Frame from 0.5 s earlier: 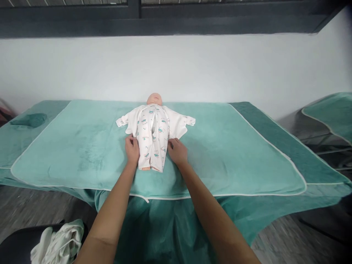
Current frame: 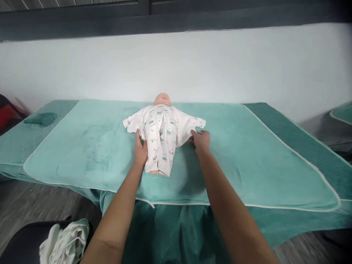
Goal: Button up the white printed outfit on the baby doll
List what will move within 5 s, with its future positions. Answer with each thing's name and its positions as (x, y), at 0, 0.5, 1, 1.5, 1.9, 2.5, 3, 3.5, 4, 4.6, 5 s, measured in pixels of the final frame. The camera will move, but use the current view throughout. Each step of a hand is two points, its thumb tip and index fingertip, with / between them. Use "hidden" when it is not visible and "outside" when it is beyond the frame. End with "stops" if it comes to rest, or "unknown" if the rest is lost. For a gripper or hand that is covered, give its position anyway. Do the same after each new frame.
white printed baby shirt: (164, 114) (164, 113) (156, 120) (160, 123) (159, 125) (162, 120) stops
left hand: (146, 140)/(137, 129) (145, 141)/(142, 131) (145, 142)/(142, 132) (145, 143)/(143, 133) (145, 144)/(141, 133) (145, 144)/(143, 133) stops
right hand: (191, 130)/(199, 128) (182, 117)/(182, 113) (158, 118)/(155, 117) (149, 116)/(153, 112) (149, 109)/(151, 107) (174, 123)/(175, 122) (180, 140)/(177, 138) (183, 147)/(180, 146) (172, 176)/(173, 178) (165, 177)/(162, 170) (164, 173)/(162, 173)

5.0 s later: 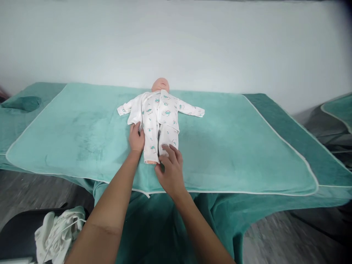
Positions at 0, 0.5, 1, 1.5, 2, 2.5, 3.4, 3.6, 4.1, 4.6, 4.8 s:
white printed baby shirt: (161, 108) (161, 108) (158, 108) (162, 112) (161, 109) (161, 117) stops
left hand: (141, 130)/(142, 122) (139, 127)/(141, 122) (141, 128)/(140, 121) (141, 124)/(139, 121) (161, 117)/(170, 114) (161, 88)/(162, 91) (161, 86)/(163, 89) (162, 87)/(164, 89) (163, 87)/(162, 88) (163, 86)/(161, 86) (163, 86)/(160, 86)
right hand: (160, 162)/(158, 163) (163, 166)/(161, 164) (163, 97)/(162, 101) (169, 93)/(169, 97) (169, 92)/(168, 94) (167, 93)/(166, 92) (166, 88)/(165, 90) (166, 87)/(165, 90) (165, 88)/(165, 90) (162, 90)/(162, 91) (162, 91)/(161, 91)

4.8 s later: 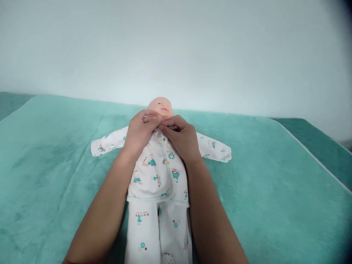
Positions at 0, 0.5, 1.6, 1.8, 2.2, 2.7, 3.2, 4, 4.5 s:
left hand: (162, 119)/(159, 115) (163, 120)/(159, 115) (162, 121)/(164, 122) (163, 122)/(165, 120) (161, 122)/(159, 117) (162, 123)/(161, 120) (161, 134)/(157, 143) (162, 139)/(165, 142) (168, 136)/(165, 137)
right hand: (161, 127)/(160, 126) (161, 129)/(161, 128) (163, 126)/(164, 121) (161, 127)/(163, 121) (163, 131)/(163, 119) (165, 129)/(164, 120) (159, 148)/(170, 147) (168, 140)/(171, 147) (165, 131)/(169, 142)

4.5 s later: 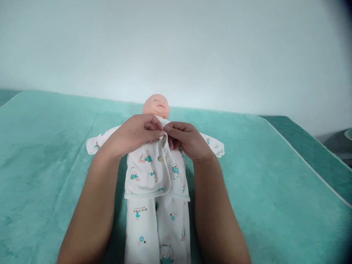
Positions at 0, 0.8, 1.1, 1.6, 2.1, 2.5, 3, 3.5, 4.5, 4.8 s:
white printed baby shirt: (157, 161) (156, 163) (157, 163) (156, 163) (157, 160) (158, 158) (160, 157) (160, 164) (153, 170) (156, 172)
left hand: (166, 133)/(163, 134) (163, 136)/(159, 133) (161, 138)/(156, 133) (158, 138)/(151, 130) (155, 125)/(161, 120) (148, 124)/(161, 120) (155, 128)/(159, 133) (162, 160)/(159, 162) (161, 162)/(161, 160) (162, 164)/(160, 161)
right hand: (163, 127)/(167, 139) (163, 144)/(163, 134) (160, 144)/(163, 133) (160, 143)/(165, 131) (166, 132)/(169, 128) (179, 114)/(179, 117) (166, 116)/(169, 133) (155, 153)/(175, 155) (162, 158)/(167, 157) (163, 157)/(168, 156)

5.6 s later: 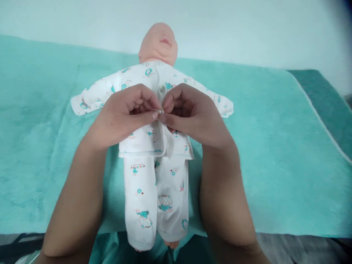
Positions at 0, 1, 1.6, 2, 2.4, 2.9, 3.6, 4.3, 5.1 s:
white printed baby shirt: (157, 123) (154, 121) (154, 124) (152, 119) (151, 112) (151, 111) (148, 111) (149, 111) (149, 114)
left hand: (158, 116)/(158, 110) (161, 114)/(157, 109) (163, 114)/(155, 109) (154, 118)/(153, 113) (138, 89)/(133, 96) (139, 98)/(129, 109) (131, 91)/(124, 105) (136, 125)/(123, 137) (97, 98)/(93, 104)
right hand: (155, 120)/(168, 109) (162, 106)/(166, 102) (158, 123)/(164, 107) (163, 116)/(171, 104) (170, 89)/(170, 78) (165, 98)/(157, 82) (164, 94)/(160, 80) (173, 90)/(171, 78) (180, 89)/(179, 80)

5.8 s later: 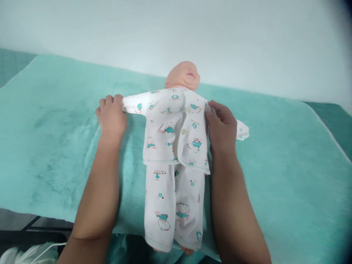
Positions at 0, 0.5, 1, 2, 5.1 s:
left hand: (120, 110)/(124, 101) (133, 113)/(132, 92) (143, 116)/(145, 93) (151, 230)/(156, 210) outside
right hand: (207, 112)/(209, 104) (232, 120)/(240, 114) (255, 124)/(265, 110) (176, 248)/(180, 235) outside

